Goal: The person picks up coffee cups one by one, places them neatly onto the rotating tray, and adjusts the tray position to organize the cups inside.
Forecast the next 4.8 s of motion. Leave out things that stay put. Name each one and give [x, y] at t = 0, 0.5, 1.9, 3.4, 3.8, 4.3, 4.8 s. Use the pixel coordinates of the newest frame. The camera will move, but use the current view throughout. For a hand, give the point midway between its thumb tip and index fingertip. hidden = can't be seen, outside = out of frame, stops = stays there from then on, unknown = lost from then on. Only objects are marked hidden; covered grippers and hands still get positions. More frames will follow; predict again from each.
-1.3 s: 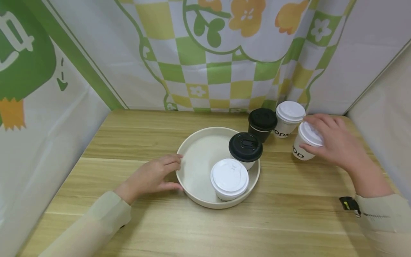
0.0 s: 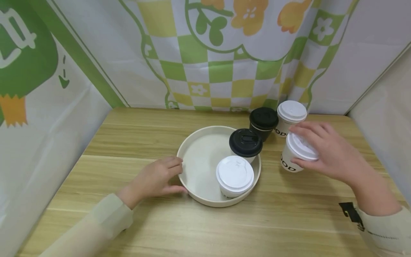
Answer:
white cup with black lid: [245, 148] [245, 148] [242, 144] [236, 138] [236, 138] [233, 135] [228, 133]
white cup with white lid: [234, 178] [234, 178] [239, 175] [247, 166] [247, 166] [249, 161] [250, 156]
left hand: [179, 181] [180, 169] [177, 170] [177, 168] [177, 169] [177, 173] [178, 182]

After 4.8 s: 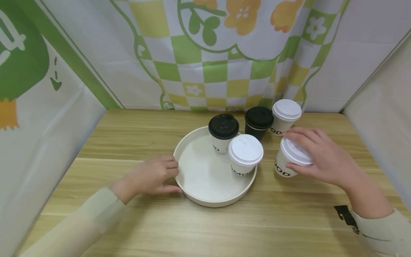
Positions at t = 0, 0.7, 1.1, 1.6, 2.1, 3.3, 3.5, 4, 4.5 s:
white cup with black lid: [223, 133] [219, 132] [219, 132] [217, 131] [215, 132] stops
white cup with white lid: [245, 156] [245, 151] [244, 150] [242, 149] [241, 148] [240, 144] stops
white cup with white lid: [293, 156] [291, 157] [290, 157] [289, 157] [287, 157] [264, 166] [259, 166] [243, 169] [234, 173]
left hand: [174, 183] [178, 179] [174, 167] [173, 171] [173, 175] stops
right hand: [278, 151] [276, 152] [276, 152] [274, 153] [272, 152] [248, 160] [242, 162] [227, 167] [217, 170]

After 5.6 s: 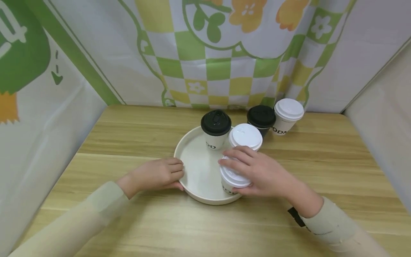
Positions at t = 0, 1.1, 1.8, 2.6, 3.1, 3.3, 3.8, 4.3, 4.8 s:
white cup with white lid: [286, 116] [286, 116] [286, 116] [286, 116] [286, 116] [286, 116] [285, 118] [286, 120] [290, 125]
right hand: [219, 175] [224, 175] [265, 122] [275, 110] [271, 112] [270, 113] [269, 115] [272, 115] [276, 119]

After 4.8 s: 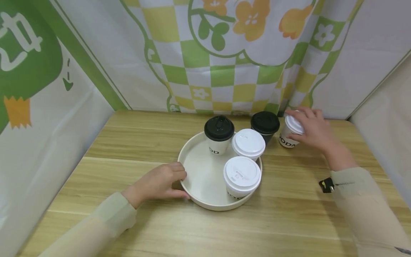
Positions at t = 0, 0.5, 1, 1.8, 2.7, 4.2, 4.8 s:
white cup with black lid: [219, 135] [219, 135] [218, 135] [215, 135] [214, 136] [210, 136] [205, 139]
white cup with white lid: [248, 146] [248, 146] [248, 146] [245, 143] [245, 142] [241, 139] [236, 137]
white cup with white lid: [241, 178] [241, 178] [243, 177] [244, 175] [246, 173] [248, 170] [250, 164]
white cup with white lid: [293, 131] [295, 131] [296, 132] [293, 136] [290, 140] [292, 143] [293, 144]
left hand: [180, 190] [180, 190] [181, 191] [184, 195] [179, 184] [179, 176] [178, 186]
right hand: [279, 124] [281, 125] [281, 128] [280, 133] [278, 136] stops

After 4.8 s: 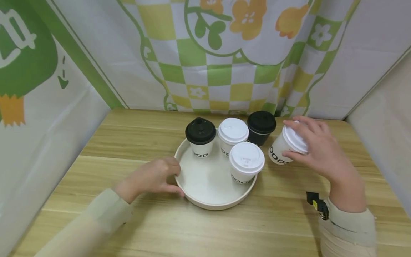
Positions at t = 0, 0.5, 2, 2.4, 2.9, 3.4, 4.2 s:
white cup with black lid: [201, 138] [200, 139] [194, 142] [194, 142] [193, 143] [191, 145] [191, 145]
white cup with white lid: [232, 136] [232, 136] [223, 133] [223, 133] [222, 133] [219, 133] [218, 132]
white cup with white lid: [246, 163] [245, 162] [245, 153] [245, 154] [244, 153] [243, 150] [238, 147]
white cup with white lid: [288, 143] [289, 146] [293, 151] [293, 152] [290, 154] [277, 159] [250, 169]
left hand: [174, 186] [177, 176] [176, 189] [177, 176] [176, 177] [177, 182] [178, 185]
right hand: [276, 138] [275, 141] [276, 149] [277, 149] [272, 153] [261, 159] [233, 171]

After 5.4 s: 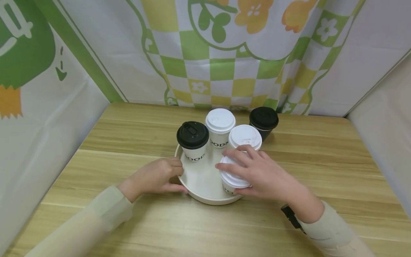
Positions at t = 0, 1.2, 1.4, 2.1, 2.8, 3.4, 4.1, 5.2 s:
black cup with black lid: [263, 123] [263, 123] [263, 123] [263, 123] [263, 123] [263, 123] [260, 125] [273, 136]
right hand: [220, 179] [217, 181] [221, 174] [247, 129] [251, 115] [248, 124] [246, 125] [260, 130]

